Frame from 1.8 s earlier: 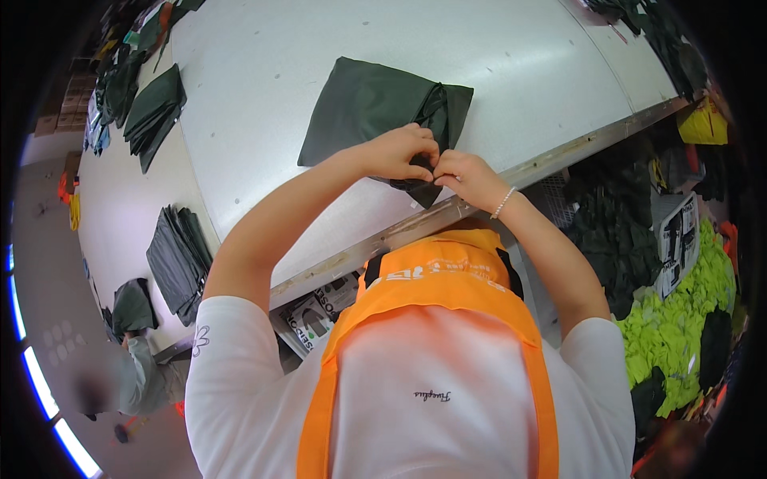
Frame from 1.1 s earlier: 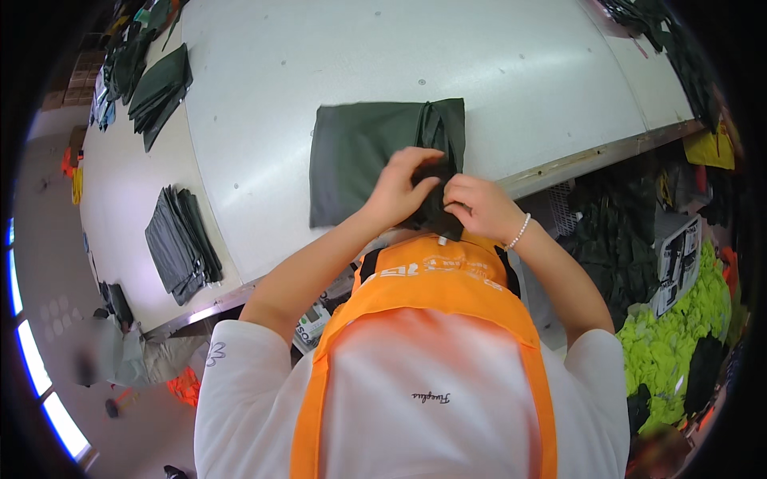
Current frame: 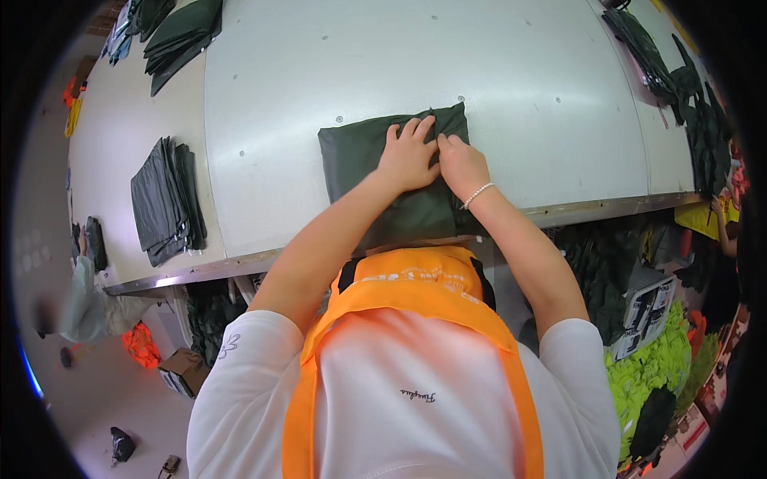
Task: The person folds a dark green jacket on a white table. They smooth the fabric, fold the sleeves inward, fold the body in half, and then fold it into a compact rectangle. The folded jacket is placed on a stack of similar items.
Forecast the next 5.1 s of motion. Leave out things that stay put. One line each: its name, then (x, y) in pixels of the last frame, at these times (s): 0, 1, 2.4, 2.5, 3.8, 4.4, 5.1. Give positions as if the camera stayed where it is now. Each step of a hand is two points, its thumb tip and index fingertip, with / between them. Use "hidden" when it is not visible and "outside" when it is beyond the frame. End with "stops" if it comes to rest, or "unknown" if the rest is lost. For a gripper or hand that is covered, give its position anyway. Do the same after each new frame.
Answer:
POSEIDON printed package: hidden hidden (353, 305) (348, 316) (323, 275) stops
dark green hooded rain jacket: hidden hidden hidden hidden (584, 307) (608, 265) (677, 285)
left hand: (437, 161)/(437, 138) (412, 106)/(409, 109) (352, 331)/(324, 341) (347, 339)/(322, 350) (387, 276)/(385, 269) (600, 204)/(610, 186) (595, 216)/(609, 192)
right hand: (445, 148)/(443, 143) (421, 109)/(422, 111) (378, 277)/(370, 245) (363, 288)/(352, 258) (484, 309)/(484, 306) (586, 267)/(589, 267) (608, 324)/(607, 320)

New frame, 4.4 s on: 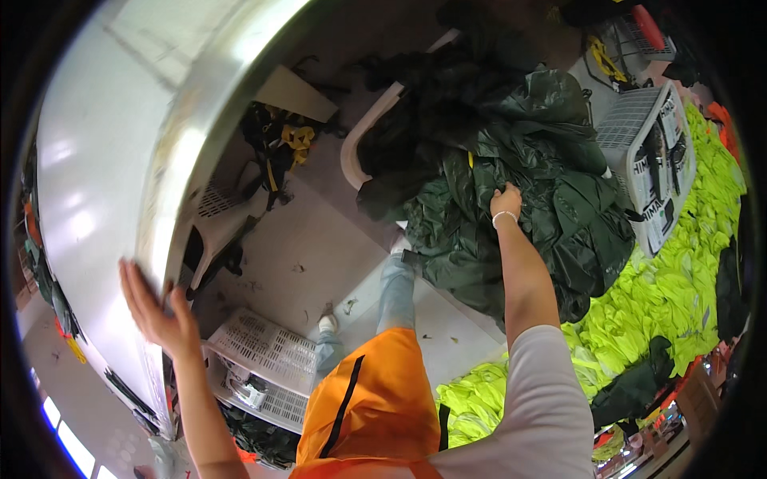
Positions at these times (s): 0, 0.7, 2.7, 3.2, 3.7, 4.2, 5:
dark green hooded rain jacket: (503, 192) outside hidden outside outside (65, 399) (36, 316)
left hand: (171, 277)/(131, 257) (199, 286)/(146, 258) outside outside unknown
right hand: (499, 191)/(508, 184) (422, 433)/(426, 420) unknown

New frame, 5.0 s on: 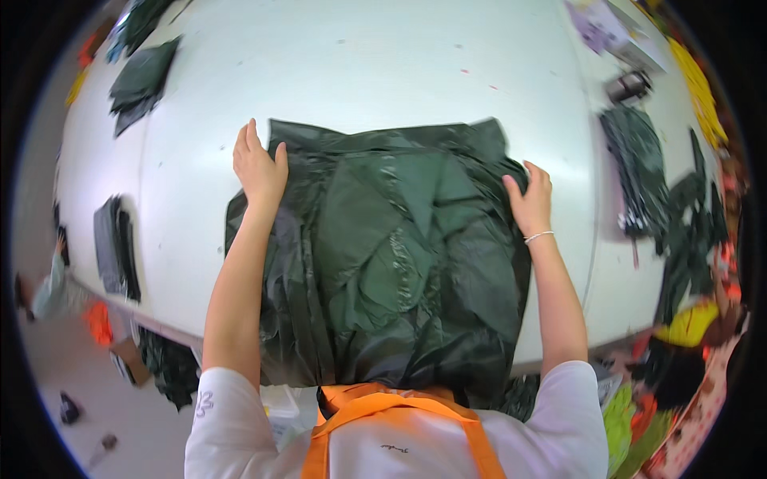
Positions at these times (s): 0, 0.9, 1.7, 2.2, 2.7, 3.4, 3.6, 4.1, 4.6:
dark green hooded rain jacket: (386, 257) (396, 262) (379, 246) (378, 241) (380, 240) (378, 242) stops
small pink thread snips: (635, 254) (631, 242) (399, 135) (397, 155) (396, 152) (392, 152) (388, 152) (405, 142) (407, 143)
left hand: (284, 146)/(261, 129) (417, 246)/(417, 207) (395, 156)/(391, 152) (396, 153)/(393, 151) (397, 154)/(394, 153) (394, 150)/(390, 149) stops
right hand: (509, 179)/(527, 167) (626, 246)/(631, 247) (417, 148)/(426, 151) (413, 167)/(427, 163) (409, 164)/(421, 160) (404, 162)/(417, 159) (401, 162)/(415, 158) (413, 150)/(427, 147) (414, 158)/(430, 159)

